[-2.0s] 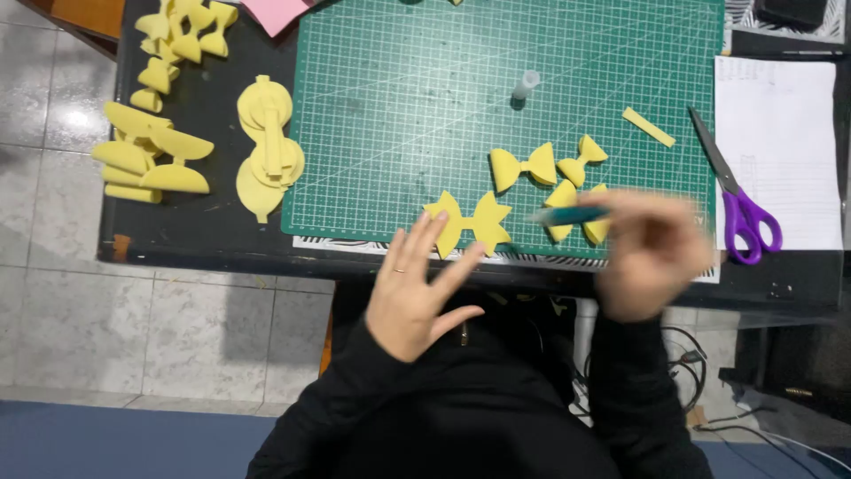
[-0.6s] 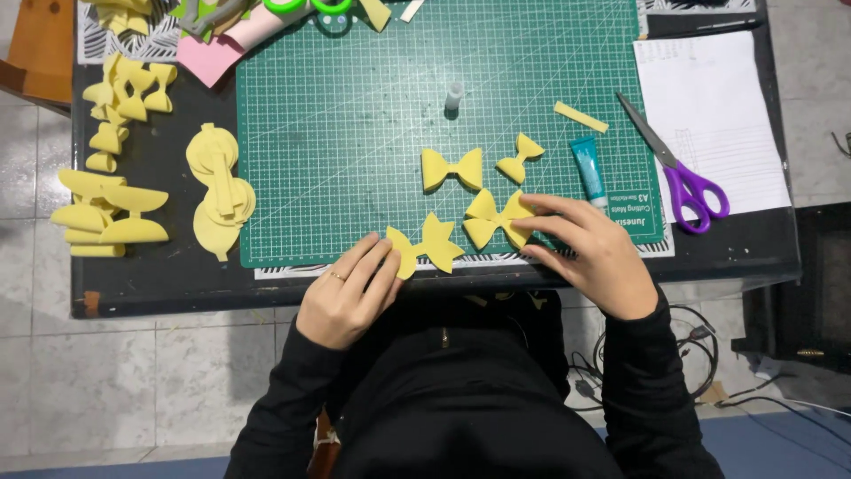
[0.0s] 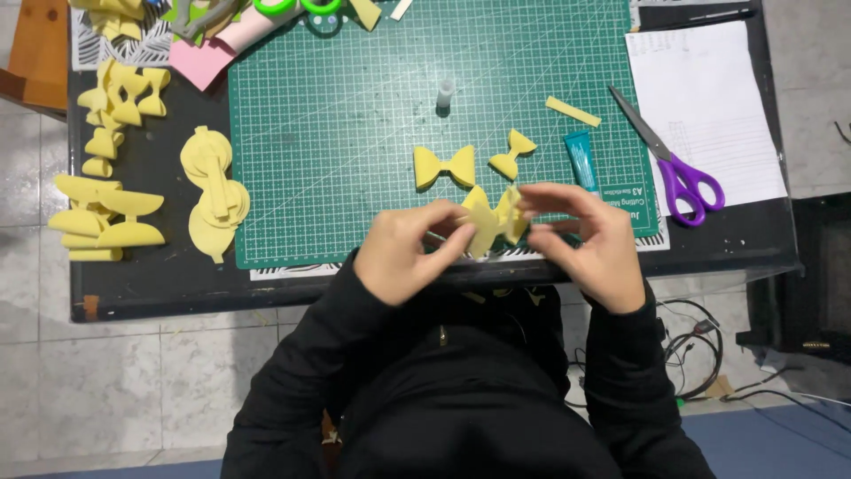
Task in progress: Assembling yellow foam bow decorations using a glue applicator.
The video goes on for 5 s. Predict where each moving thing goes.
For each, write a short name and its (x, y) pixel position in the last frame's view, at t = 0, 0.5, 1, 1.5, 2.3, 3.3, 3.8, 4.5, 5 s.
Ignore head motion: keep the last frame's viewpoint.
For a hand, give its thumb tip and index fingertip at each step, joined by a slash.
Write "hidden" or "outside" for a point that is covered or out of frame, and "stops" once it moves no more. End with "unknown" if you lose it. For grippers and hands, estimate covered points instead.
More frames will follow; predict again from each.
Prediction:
flat yellow foam bow base with pointed ends: (489, 224) (501, 207) (493, 209) (491, 210) (498, 210) (488, 204) stops
left hand: (469, 233)/(470, 223) (481, 217)/(472, 198) (474, 207)/(460, 216) (474, 208)/(455, 210) (491, 201)/(490, 203) (480, 242)/(495, 211) (478, 241)/(493, 214) (474, 239)/(490, 211) (520, 287)/(487, 210)
right hand: (517, 243)/(522, 187) (526, 211)/(535, 174) (509, 212)/(520, 179) (508, 212)/(516, 174) (502, 210)/(503, 206) (488, 257)/(493, 208) (485, 273)/(495, 207) (504, 283)/(490, 204) (502, 288)/(493, 208)

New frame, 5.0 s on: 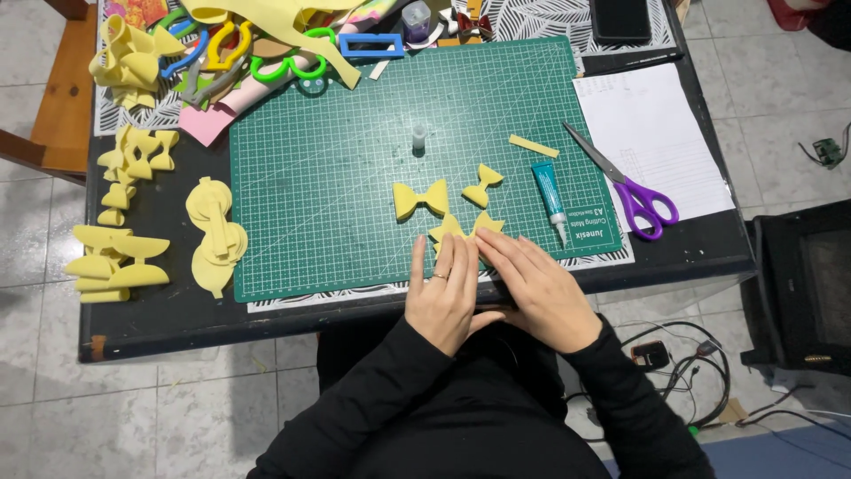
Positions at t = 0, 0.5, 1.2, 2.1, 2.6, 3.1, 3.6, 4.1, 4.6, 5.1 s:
left hand: (509, 312)/(471, 243) (488, 307)/(470, 238) stops
right hand: (494, 316)/(476, 240) (697, 51)/(708, 86) (659, 66)/(671, 98) (651, 70)/(661, 97) (652, 69)/(662, 99) (694, 56)/(687, 89) (727, 51)/(708, 80) (731, 53)/(712, 90) (728, 54)/(710, 89) (771, 52)/(739, 81)

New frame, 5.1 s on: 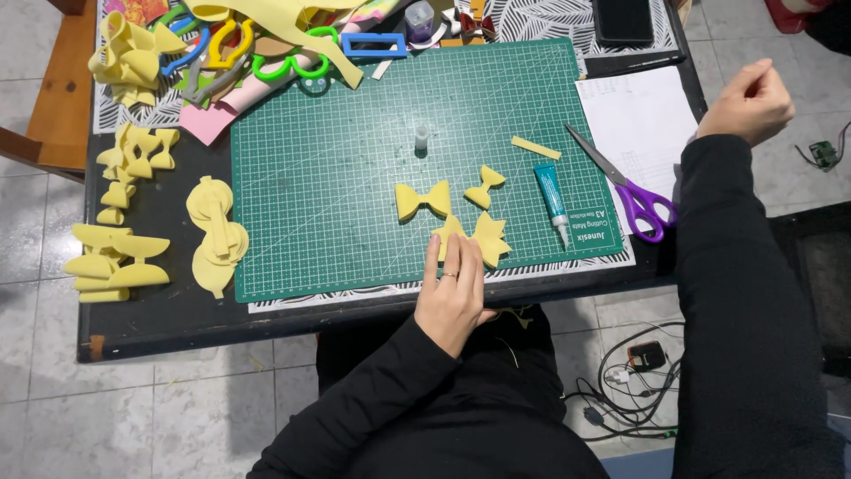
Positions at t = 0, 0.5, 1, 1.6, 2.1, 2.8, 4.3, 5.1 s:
right hand: (773, 57)/(741, 86) (777, 57)/(743, 87) (779, 57)/(743, 86) (778, 57)/(743, 87) (774, 57)/(741, 85) (663, 72)/(673, 106) (774, 62)/(740, 90) (596, 191)/(592, 189)

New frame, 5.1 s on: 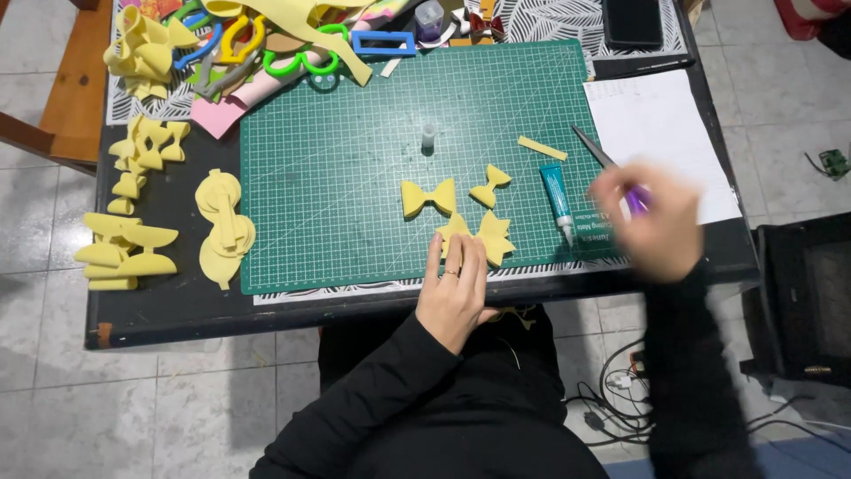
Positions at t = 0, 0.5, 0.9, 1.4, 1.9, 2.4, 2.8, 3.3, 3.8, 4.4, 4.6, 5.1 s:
teal glue tube: (557, 201) (557, 201) (557, 201) (557, 201) (557, 201) (557, 201) (557, 201) (557, 201) (628, 182) (500, 227) (499, 228) (482, 238)
flat yellow foam bow base with pointed ends: (476, 238) (476, 238) (476, 238) (476, 238) (475, 250) (467, 271) (468, 268) (449, 261) stops
folded yellow foam bow: hidden hidden hidden hidden (477, 254) (468, 274) (469, 268) (449, 260) stops
left hand: (493, 311)/(475, 238) (486, 283)/(478, 246) (489, 306)/(475, 240) (496, 314)/(471, 246) (471, 315)/(456, 258) (467, 316)/(461, 261) (457, 272)/(448, 248) (429, 260)/(388, 222) (469, 326)/(449, 274) (502, 331)/(461, 258) (498, 328)/(460, 257) (492, 324)/(465, 260)
right hand: (600, 187)/(596, 186) (475, 291)/(472, 244) (475, 281)/(477, 242) (484, 266)/(482, 246) (492, 272)/(487, 251) (487, 289)/(482, 277) (493, 249)/(496, 234) (551, 223)/(586, 191) (627, 207)/(654, 173) (498, 232)/(507, 207) (523, 221)/(517, 213) (520, 219)/(507, 225)

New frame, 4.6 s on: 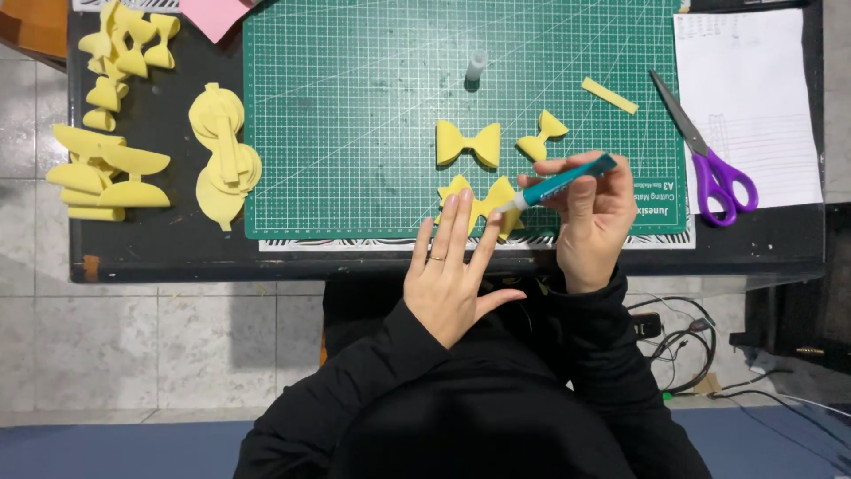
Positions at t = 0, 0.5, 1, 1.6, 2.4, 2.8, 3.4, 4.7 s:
teal glue tube: (558, 182) (535, 191) (532, 192) (531, 193) (530, 193) (538, 192) (633, 147) (626, 140)
folded yellow foam bow: (468, 142) (468, 142) (468, 142) (468, 142) (468, 142) (468, 142) (468, 142) (488, 201)
left hand: (530, 291)/(499, 209) (521, 284)/(502, 211) (515, 281)/(502, 213) (511, 282)/(502, 215) (508, 282)/(504, 217) (502, 285)/(506, 216) (462, 194)/(427, 130) (476, 219)/(484, 172)
right hand: (590, 176)/(578, 162) (584, 173)/(561, 175) (574, 176)/(562, 178) (571, 178)/(560, 183) (564, 178)/(557, 178) (569, 175)/(562, 178) (647, 103)/(649, 82) (514, 221)/(523, 187)

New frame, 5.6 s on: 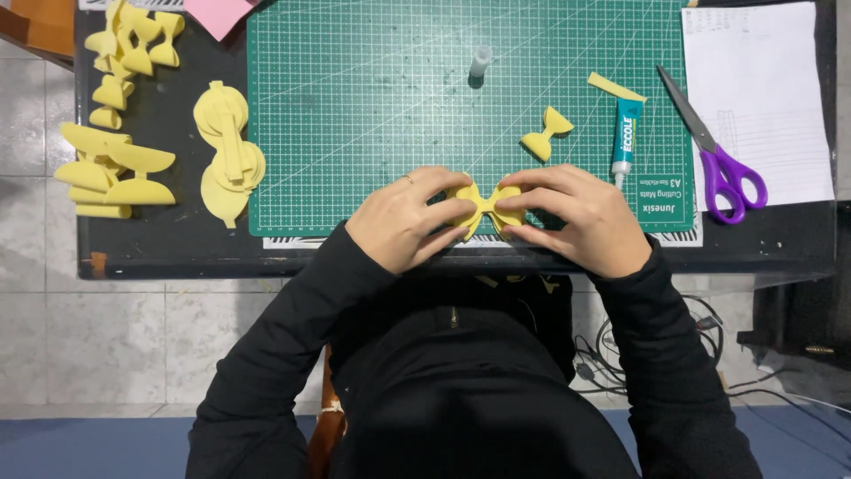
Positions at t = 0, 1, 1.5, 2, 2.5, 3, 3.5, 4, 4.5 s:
left hand: (465, 224)/(472, 205) (467, 222)/(471, 203) (490, 247)/(484, 199) (487, 238)/(488, 193) (472, 224)/(491, 191) stops
right hand: (509, 221)/(505, 203) (505, 221)/(505, 205) (498, 236)/(499, 202) (485, 264)/(494, 195) (489, 264)/(494, 194) stops

